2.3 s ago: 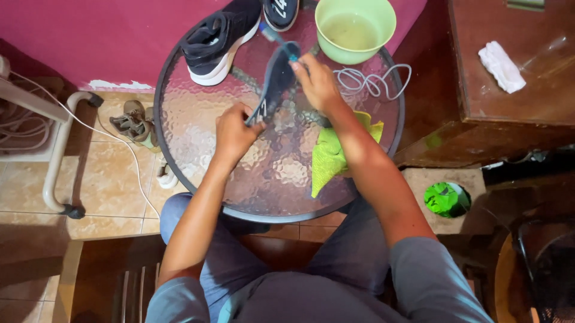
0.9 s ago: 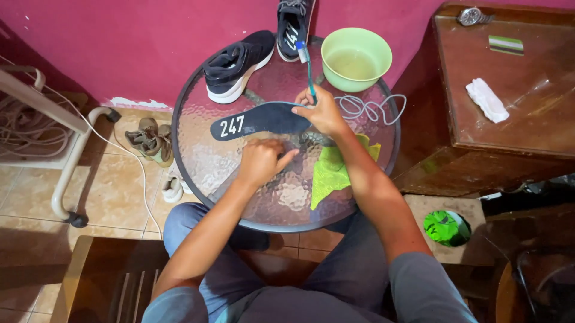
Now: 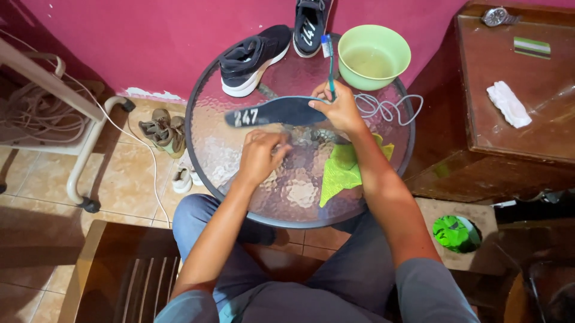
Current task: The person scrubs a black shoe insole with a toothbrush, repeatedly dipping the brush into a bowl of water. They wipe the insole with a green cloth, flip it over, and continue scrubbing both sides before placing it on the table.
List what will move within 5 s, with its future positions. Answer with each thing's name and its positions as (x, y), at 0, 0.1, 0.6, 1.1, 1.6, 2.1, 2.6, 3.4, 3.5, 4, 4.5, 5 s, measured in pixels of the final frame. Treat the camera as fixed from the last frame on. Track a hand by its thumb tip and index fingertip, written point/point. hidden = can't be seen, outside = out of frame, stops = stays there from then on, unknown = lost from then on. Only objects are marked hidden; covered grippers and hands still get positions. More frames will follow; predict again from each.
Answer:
black insole marked 247: (277, 111) (275, 110) (280, 114) (248, 101) (288, 107) (286, 109) (300, 94) (126, 156) (115, 175) (71, 283) (61, 271) (25, 315)
blue toothbrush: (331, 67) (331, 66) (335, 65) (346, 59) (337, 64) (340, 61) (364, 64) (334, 150) (315, 143) (122, 166) (353, 141) (92, 167)
green cloth: (346, 169) (346, 169) (346, 169) (346, 169) (346, 169) (346, 169) (346, 169) (349, 160) (339, 151) (139, 202) (361, 162) (114, 198)
left hand: (293, 149)/(287, 143) (285, 141)/(273, 111) (279, 135)/(279, 131) (241, 120)/(234, 128) (286, 138)/(242, 98) (322, 174)/(319, 143) (297, 171)/(294, 173) (160, 178)/(145, 170) (155, 195)/(141, 190) (120, 271)/(110, 259) (78, 280)/(78, 261) (48, 320)/(73, 296)
right hand: (311, 103)/(330, 99) (310, 103)/(330, 99) (311, 101)/(331, 98) (322, 84)/(335, 92) (303, 98)/(312, 91) (316, 90)/(320, 81) (335, 76)/(335, 69) (327, 181)/(343, 158) (317, 168)/(325, 149) (149, 204)/(140, 187) (354, 171)/(352, 169) (127, 200)/(124, 196)

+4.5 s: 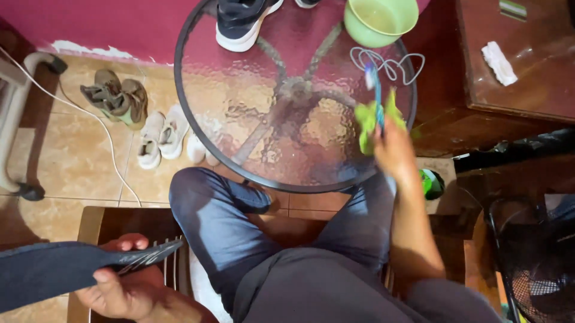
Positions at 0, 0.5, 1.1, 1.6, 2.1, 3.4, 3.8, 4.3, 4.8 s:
black insole marked 247: (76, 267) outside (116, 216) (87, 229) (64, 258) (248, 120) (286, 110) (197, 106) (157, 140)
blue toothbrush: (377, 99) (80, 137) (392, 152) (253, 142) (129, 136) (435, 43) (411, 19) (406, 24) (403, 26)
green cloth: (376, 121) (109, 176) (377, 146) (276, 118) (166, 105) (386, 107) stops
left hand: (104, 274)/(91, 253) outside/(120, 292) (135, 231)/(128, 208) (127, 255)/(97, 223) (116, 290)/(88, 245) (258, 143)/(241, 115) (289, 119)/(275, 89) (229, 123)/(209, 105) (150, 150)/(166, 126)
right hand: (378, 130)/(375, 128) (131, 176)/(128, 172) (393, 176)/(382, 160) (290, 150)/(268, 134) (159, 131)/(154, 130) (436, 69)/(429, 89) (425, 24)/(423, 15) (424, 19)/(425, 19) (420, 28)/(418, 23)

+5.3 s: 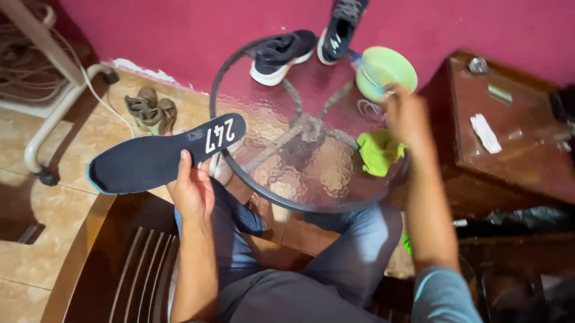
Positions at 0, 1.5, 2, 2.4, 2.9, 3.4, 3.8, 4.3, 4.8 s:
black insole marked 247: (166, 157) (124, 185) (127, 183) (135, 184) (145, 184) (129, 192) (125, 190) (110, 190) (116, 189)
blue toothbrush: (371, 78) (203, 145) (169, 170) (174, 170) (177, 161) (187, 147) (177, 156) (179, 144) (175, 163)
left hand: (185, 150)/(171, 140) (132, 180)/(124, 168) (146, 191)/(146, 180) (152, 188)/(152, 179) (153, 189)/(154, 178) (145, 190)/(137, 176) (139, 187)/(131, 174) (112, 187)/(103, 171) (123, 187)/(114, 173)
right hand: (387, 100)/(382, 92) (218, 162)/(207, 147) (195, 186)/(182, 180) (199, 187)/(184, 176) (199, 175)/(184, 166) (204, 163)/(194, 152) (198, 170)/(185, 159) (200, 162)/(186, 150) (196, 180)/(183, 170)

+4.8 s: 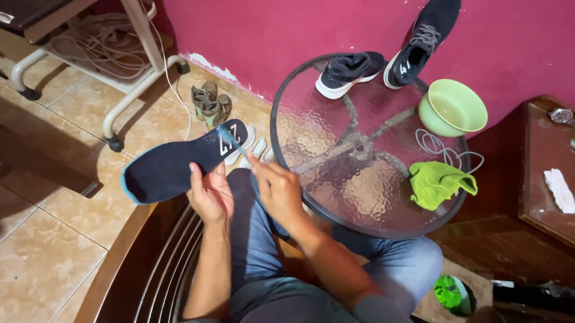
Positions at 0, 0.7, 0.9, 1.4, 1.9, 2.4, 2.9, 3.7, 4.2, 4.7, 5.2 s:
black insole marked 247: (185, 163) (190, 164) (179, 159) (186, 153) (185, 154) (243, 140) (378, 85) (386, 98) (392, 102) (424, 114) (421, 113)
blue toothbrush: (241, 151) (253, 133) (266, 136) (228, 169) (264, 141) (325, 118) (432, 87) (433, 103) (444, 102) (491, 111) (484, 111)
left hand: (191, 163)/(187, 149) (194, 162)/(194, 150) (188, 159)/(179, 142) (240, 157)/(196, 131) (182, 154)/(184, 133) (256, 140)/(245, 128) (396, 68)/(387, 73) (393, 86)/(388, 83) (403, 115)/(391, 85) (392, 99)/(391, 87) (411, 118)/(414, 114)
right hand: (255, 170)/(247, 158) (264, 151)/(257, 135) (275, 154)/(271, 136) (245, 182)/(237, 171) (273, 158)/(268, 143) (332, 140)/(327, 131) (432, 107)/(421, 112) (393, 125)/(416, 126) (408, 118)/(424, 124) (444, 109)/(459, 125) (438, 110)/(454, 126)

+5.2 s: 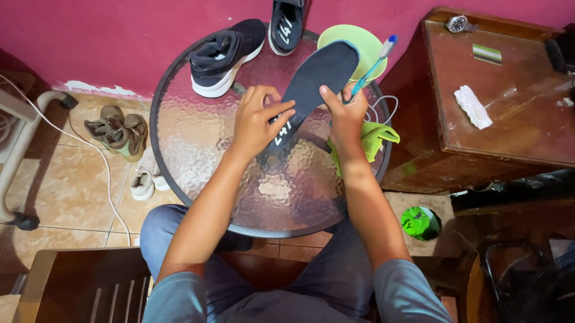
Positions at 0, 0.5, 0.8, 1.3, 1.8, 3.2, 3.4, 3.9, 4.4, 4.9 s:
black insole marked 247: (307, 94) (305, 96) (305, 96) (268, 141) (255, 153) (250, 136) (251, 135) (252, 131) stops
blue toothbrush: (368, 72) (363, 72) (368, 70) (366, 47) (366, 63) (270, 137) (275, 140) (265, 150) (300, 113) (257, 156)
left hand: (293, 109)/(294, 104) (290, 114)/(283, 113) (259, 90)/(256, 105) (265, 144)/(260, 117) (215, 167)/(208, 158) (235, 179)/(229, 179) (237, 178)/(231, 175) stops
right hand: (322, 86)/(345, 98) (318, 90)/(341, 100) (324, 87)/(345, 97) (357, 71)/(356, 72) (378, 57)/(375, 57) (283, 142)/(283, 141) (288, 144)/(285, 143) (277, 155)/(273, 153) (307, 123)/(312, 125) (265, 161)/(267, 159)

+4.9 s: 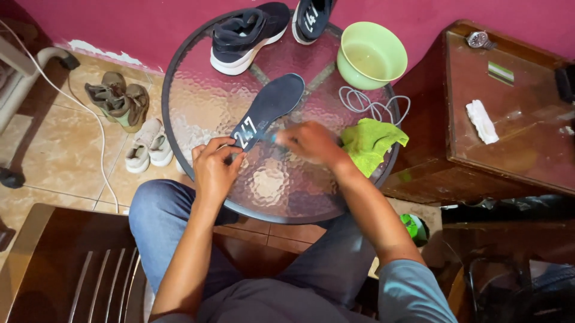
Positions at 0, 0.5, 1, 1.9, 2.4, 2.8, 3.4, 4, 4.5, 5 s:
blue toothbrush: (268, 136) (288, 114) (289, 118) (292, 118) (274, 139) (280, 125) (271, 128) (255, 135) (279, 103) (303, 89)
left hand: (244, 156)/(240, 153) (245, 155)/(241, 153) (242, 153)/(241, 150) (242, 154)/(240, 151) (240, 155)/(233, 141) (240, 156)/(232, 138) (261, 168)/(247, 150) (260, 167)/(251, 146) stops
right hand: (275, 143)/(276, 141) (296, 121)/(305, 120) (302, 123)/(311, 125) (302, 126)/(308, 125) (282, 143)/(287, 140) (285, 135)/(294, 135) (279, 137)/(284, 138) (277, 146)/(264, 144) (298, 114)/(279, 104) (313, 102)/(302, 94)

